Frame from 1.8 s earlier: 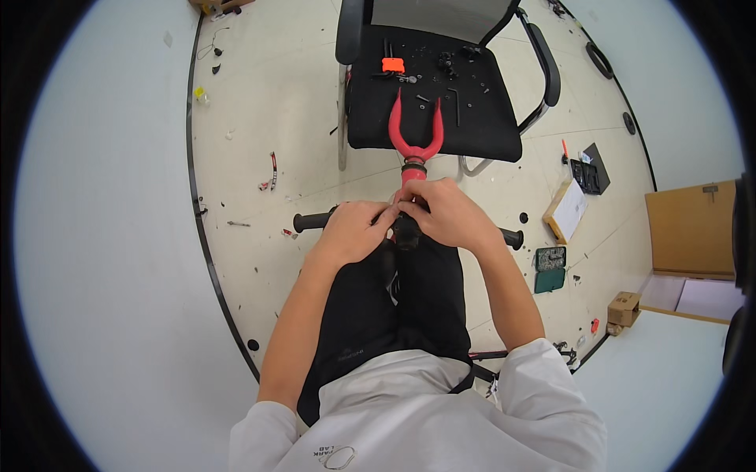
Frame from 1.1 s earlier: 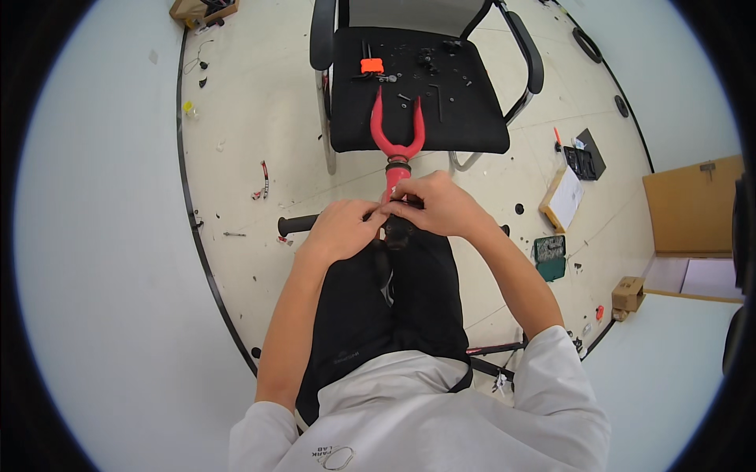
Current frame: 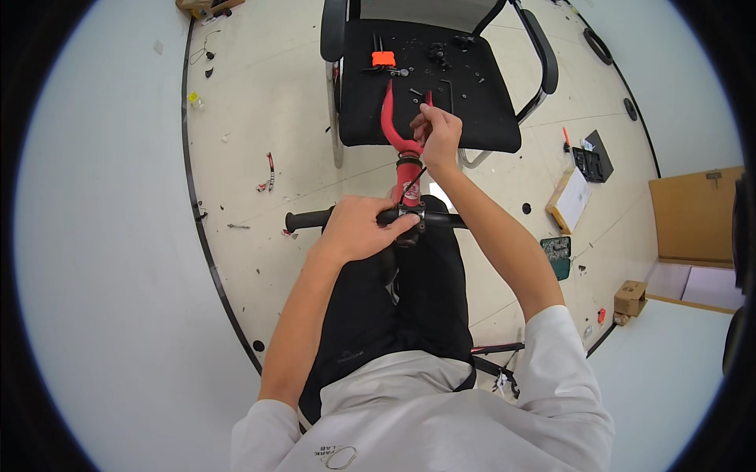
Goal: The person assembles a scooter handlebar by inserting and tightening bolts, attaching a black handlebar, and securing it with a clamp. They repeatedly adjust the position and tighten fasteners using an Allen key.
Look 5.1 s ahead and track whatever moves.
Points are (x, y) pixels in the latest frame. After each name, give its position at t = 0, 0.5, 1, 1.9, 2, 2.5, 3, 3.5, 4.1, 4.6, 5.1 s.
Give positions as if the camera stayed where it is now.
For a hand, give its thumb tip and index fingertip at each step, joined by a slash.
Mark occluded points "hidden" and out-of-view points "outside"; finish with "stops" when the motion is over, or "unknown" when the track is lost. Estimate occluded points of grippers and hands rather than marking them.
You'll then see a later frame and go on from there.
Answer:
red scooter frame with fork and black handlebar: (409, 192) (415, 194) (413, 185) (404, 192) (404, 192) (404, 194) (405, 198) (405, 194) (411, 190) (405, 159) (408, 191)
long black Allen key: (415, 181) (403, 178) (410, 192) (426, 232) (419, 223) (413, 182) (420, 191) (410, 184) (393, 175) (384, 204) (373, 242)
left hand: (415, 220)/(388, 222) (421, 224)/(392, 226) (417, 219)/(401, 214) (405, 259)/(407, 252) (399, 240)/(398, 233) (393, 194)/(395, 184) (400, 197)/(405, 187) (398, 196)/(399, 187) (400, 199)/(394, 192) (381, 226)/(369, 219) (392, 221)/(360, 217)
right hand: (418, 107)/(412, 125) (367, 117)/(368, 137) (269, 221)/(287, 230) (460, 144)/(450, 162) (454, 146)/(445, 165) (457, 134)/(464, 168) (467, 149)/(471, 183) (433, 129)/(450, 152) (350, 135)/(378, 137) (321, 188)/(345, 186) (285, 304)/(301, 289)

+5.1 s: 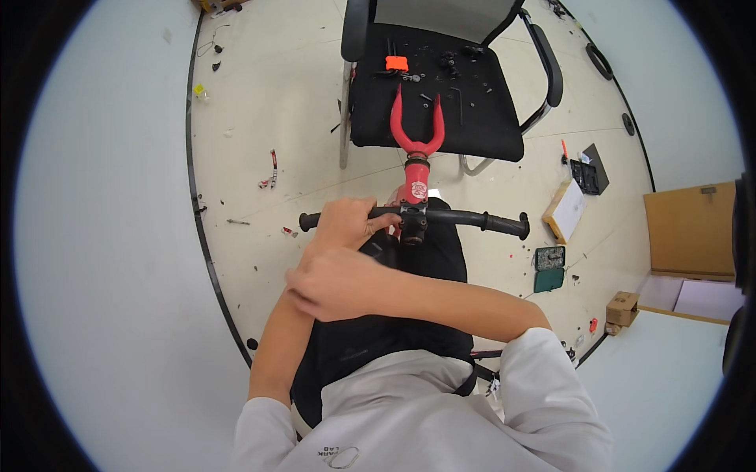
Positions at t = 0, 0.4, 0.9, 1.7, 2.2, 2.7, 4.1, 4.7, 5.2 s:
long black Allen key: (384, 238) (431, 197) (423, 185) (422, 189) (409, 187) (393, 192) (437, 201) (445, 201) (447, 192)
left hand: (399, 220)/(366, 216) (398, 216)/(398, 202) (395, 205)/(395, 198) (395, 200)/(398, 196) (376, 223)/(359, 216) (396, 199)/(392, 196) (373, 217)/(369, 207) (397, 218)/(414, 224) (401, 218)/(417, 215)
right hand: (294, 298)/(310, 283) (472, 137)/(480, 167) (456, 140)/(463, 153) (447, 149)/(457, 162) (409, 132)/(428, 144) (410, 123)/(433, 143) (447, 148)/(461, 167) (455, 149)/(470, 168) (440, 135)/(455, 148)

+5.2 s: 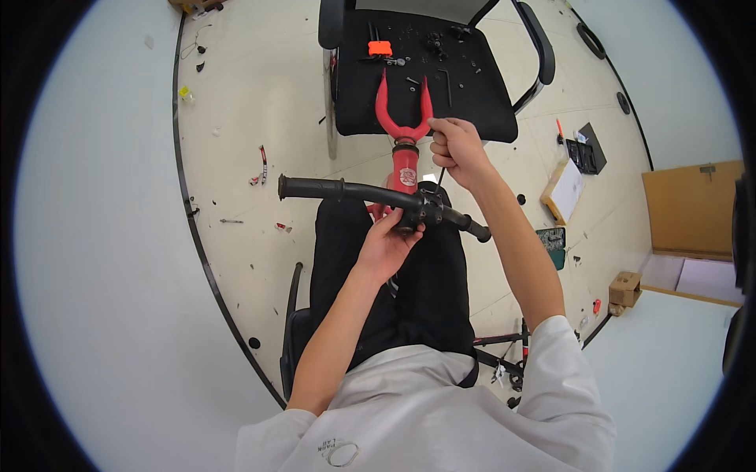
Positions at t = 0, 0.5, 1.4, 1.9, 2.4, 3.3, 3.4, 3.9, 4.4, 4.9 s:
red scooter frame with fork and black handlebar: (405, 181) (406, 177) (407, 177) (404, 179) (404, 180) (398, 197) (397, 198) (379, 197) (408, 179) (395, 193)
long black Allen key: (442, 176) (438, 171) (439, 171) (460, 150) (431, 145) (378, 138) (377, 139) (365, 150) (389, 245) (423, 229)
left hand: (394, 205)/(411, 201) (399, 198)/(417, 207) (393, 205)/(413, 207) (386, 211)/(409, 211) (393, 215)/(411, 218) (351, 194)/(316, 185) (351, 197)/(316, 186) (358, 208)/(310, 193) (351, 214)/(313, 209) (340, 236)/(308, 234)
right hand: (431, 117)/(448, 130) (396, 114)/(416, 126) (400, 116)/(424, 124) (467, 146)/(464, 170) (446, 119)/(452, 154) (374, 146)/(387, 162) (374, 143)/(382, 159) (360, 158)/(365, 167) (372, 254)/(385, 228) (431, 265)/(426, 239)

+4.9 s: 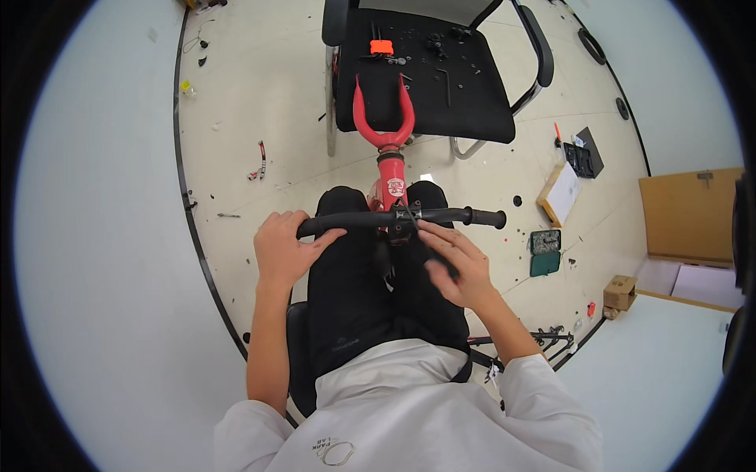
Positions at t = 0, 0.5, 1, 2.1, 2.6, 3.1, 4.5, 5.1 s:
red scooter frame with fork and black handlebar: (393, 191) (392, 190) (388, 207) (392, 188) (394, 188) (393, 188) (392, 185) (390, 182)
long black Allen key: (419, 227) (424, 181) hidden (405, 194) (425, 212) (423, 209) (435, 181) (425, 179)
right hand: (427, 263)/(423, 236) (442, 163)/(436, 166) (345, 165)/(344, 159) (407, 196)/(408, 189) (436, 217)/(434, 208) (427, 223)/(428, 212) (432, 176)/(438, 172) (392, 126)/(388, 133)

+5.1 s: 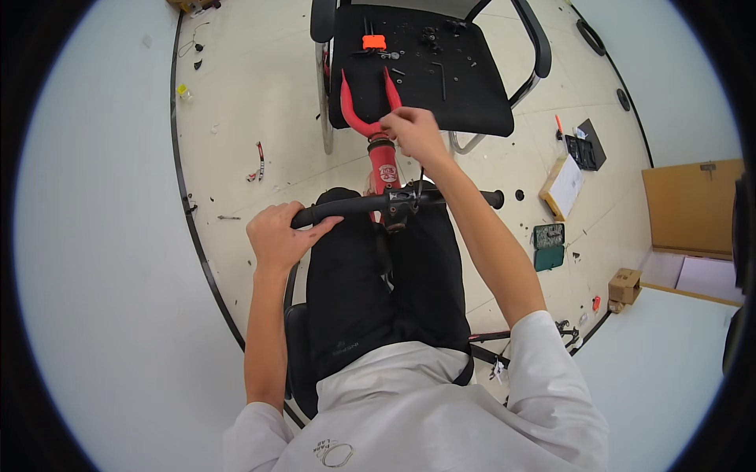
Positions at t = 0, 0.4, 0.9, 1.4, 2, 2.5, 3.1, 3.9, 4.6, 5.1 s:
red scooter frame with fork and black handlebar: (385, 178) (390, 202) (392, 181) (391, 178) (390, 172) (390, 176) (389, 175) stops
long black Allen key: (422, 175) (416, 191) (406, 218) (431, 227) (443, 194) (403, 172) (398, 218) (433, 185) (394, 213) (428, 210)
right hand: (385, 121)/(382, 129) (323, 166)/(331, 160) (327, 262)/(332, 253) (419, 284)/(427, 283) (504, 154)/(500, 167) (339, 117)/(347, 135) (333, 291)/(346, 273) (481, 122)/(480, 139) (306, 264)/(304, 243) (403, 269)/(424, 272)

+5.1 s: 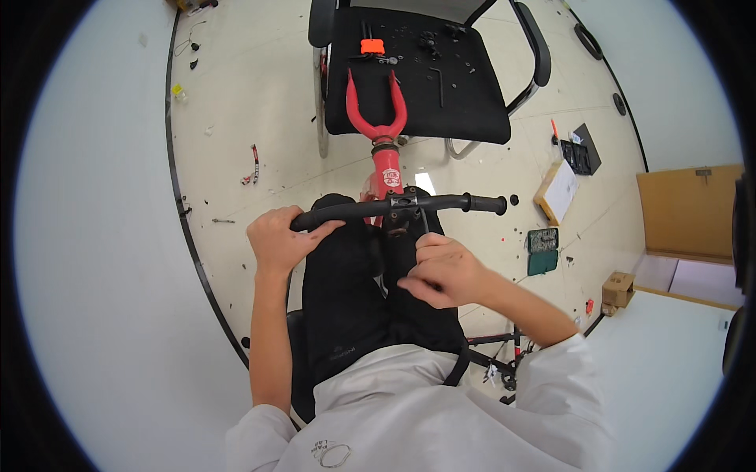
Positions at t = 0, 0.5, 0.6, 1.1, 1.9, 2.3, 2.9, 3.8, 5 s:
red scooter frame with fork and black handlebar: (389, 181) (386, 177) (387, 174) (391, 183) (387, 179) (381, 180) (371, 168) (378, 175) (384, 177)
long black Allen key: (425, 223) (429, 211) (434, 205) (457, 230) (466, 183) (445, 197) (443, 207) (438, 221) (405, 180)
left hand: (335, 223)/(298, 224) (333, 222)/(298, 225) (336, 221)/(300, 226) (338, 232)/(316, 232) (326, 217)/(314, 227) (303, 225)/(298, 223) (300, 225)/(294, 222) (299, 223)/(291, 223) (312, 219)/(303, 222)
right hand: (400, 282)/(421, 285) (481, 209)/(470, 230) (489, 180)/(477, 194) (501, 227)/(460, 215) (477, 146)/(473, 166) (461, 178)/(453, 172) (349, 181)/(383, 172) (466, 261)/(457, 243) (387, 145)/(389, 146)

